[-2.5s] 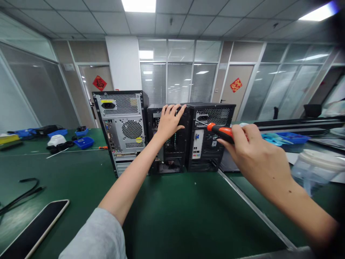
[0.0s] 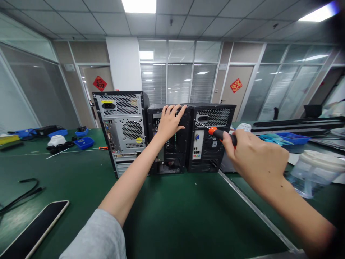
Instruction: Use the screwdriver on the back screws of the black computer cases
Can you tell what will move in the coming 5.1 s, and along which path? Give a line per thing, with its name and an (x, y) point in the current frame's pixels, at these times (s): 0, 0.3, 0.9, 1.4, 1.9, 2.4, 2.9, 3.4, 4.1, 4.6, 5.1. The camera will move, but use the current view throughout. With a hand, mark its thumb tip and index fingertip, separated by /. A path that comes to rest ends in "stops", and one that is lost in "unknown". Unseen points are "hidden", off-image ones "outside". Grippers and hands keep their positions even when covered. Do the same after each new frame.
right hand: (226, 139)/(236, 141) (216, 144)/(230, 139) (237, 146)/(227, 143) (241, 143)/(228, 135) (225, 145)/(232, 138) (220, 145)/(235, 142) (220, 145)/(236, 141) (219, 144)/(238, 147) (221, 142)/(237, 147) stops

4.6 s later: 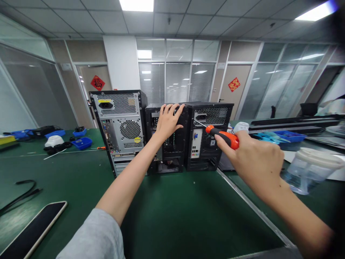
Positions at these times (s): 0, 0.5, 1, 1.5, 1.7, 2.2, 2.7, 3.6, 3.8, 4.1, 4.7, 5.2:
orange and black screwdriver: (215, 132) (214, 132) (215, 133) (214, 133) (214, 132) (215, 131) (212, 133) (209, 129) stops
left hand: (181, 125)/(186, 104) (181, 125)/(185, 105) (185, 124)/(187, 103) (188, 123)/(191, 104) stops
right hand: (219, 138)/(233, 144) (218, 138)/(235, 144) (219, 138)/(235, 146) (216, 139)/(233, 147) (216, 139)/(234, 147) (221, 132)/(237, 142) (212, 140)/(226, 136) (223, 135)/(219, 140) (226, 134)/(220, 142) (220, 137)/(219, 144) (214, 137)/(217, 140) (211, 136)/(218, 139)

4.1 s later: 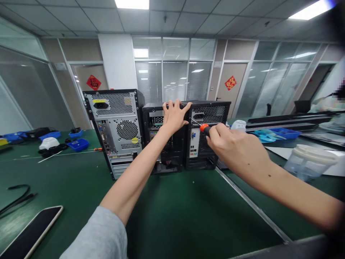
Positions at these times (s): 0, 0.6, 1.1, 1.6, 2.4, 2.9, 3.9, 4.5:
orange and black screwdriver: (208, 129) (208, 130) (208, 130) (211, 132) (224, 150) (211, 174) (212, 179) (214, 179)
left hand: (188, 122)/(190, 103) (188, 122)/(190, 103) (187, 122)/(191, 103) (186, 122)/(191, 103) (188, 150)/(193, 142) (193, 182)/(196, 178) (185, 179)/(185, 177) (175, 164)/(173, 164)
right hand: (219, 136)/(218, 143) (213, 137)/(216, 140) (210, 135)/(217, 139) (211, 136)/(220, 139) (232, 158)/(231, 152) (214, 178)/(213, 172) (215, 185)/(214, 177) (219, 185)/(218, 176)

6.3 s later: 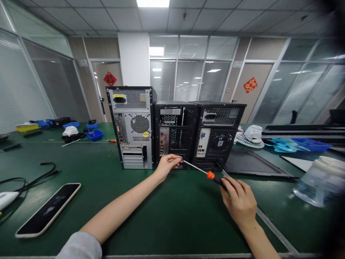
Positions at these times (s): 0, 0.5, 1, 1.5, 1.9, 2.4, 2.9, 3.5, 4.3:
orange and black screwdriver: (216, 178) (227, 174) (227, 181) (215, 194) (210, 191) (208, 190) (208, 190) (206, 189) (205, 187)
left hand: (182, 159)/(182, 158) (188, 156)/(190, 154) (188, 160)/(198, 158) (184, 159)/(196, 157) stops
right hand: (222, 185)/(221, 177) (227, 180)/(229, 173) (226, 185)/(226, 184) (217, 195)/(218, 203) (212, 193)/(212, 200) (211, 192)/(211, 197) (211, 192)/(211, 197) (206, 186)/(209, 195) (205, 185)/(210, 193)

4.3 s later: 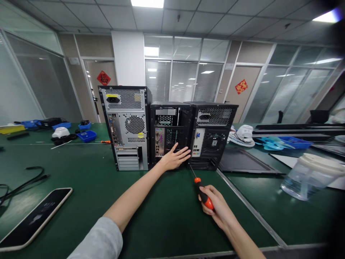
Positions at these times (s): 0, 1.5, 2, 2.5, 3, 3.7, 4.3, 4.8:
left hand: (182, 161)/(191, 157) (191, 178)/(195, 182) (199, 176)/(200, 183) (195, 176)/(198, 181) (199, 175)/(199, 182) (203, 175)/(202, 184) stops
right hand: (201, 185)/(206, 193) (202, 186)/(199, 186) (200, 187)/(198, 187) (198, 188)/(192, 190) (197, 201)/(198, 191) (198, 201)/(202, 196) (197, 198)/(201, 196) (196, 197)/(200, 196)

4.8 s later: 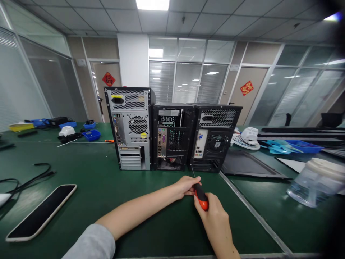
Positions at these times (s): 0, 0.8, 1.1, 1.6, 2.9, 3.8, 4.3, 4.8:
left hand: (204, 175)/(201, 186) (202, 176)/(203, 185) (202, 176)/(202, 185) (201, 177)/(203, 185) (200, 178)/(203, 184) (198, 179)/(204, 187) (195, 179)/(200, 184) (198, 181)/(200, 187)
right hand: (197, 198)/(201, 198) (199, 195)/(203, 196) (199, 194)/(203, 196) (202, 192)/(202, 194) (208, 191)/(205, 194) (201, 197)/(203, 198) (198, 197)/(203, 191) (201, 211)/(199, 192)

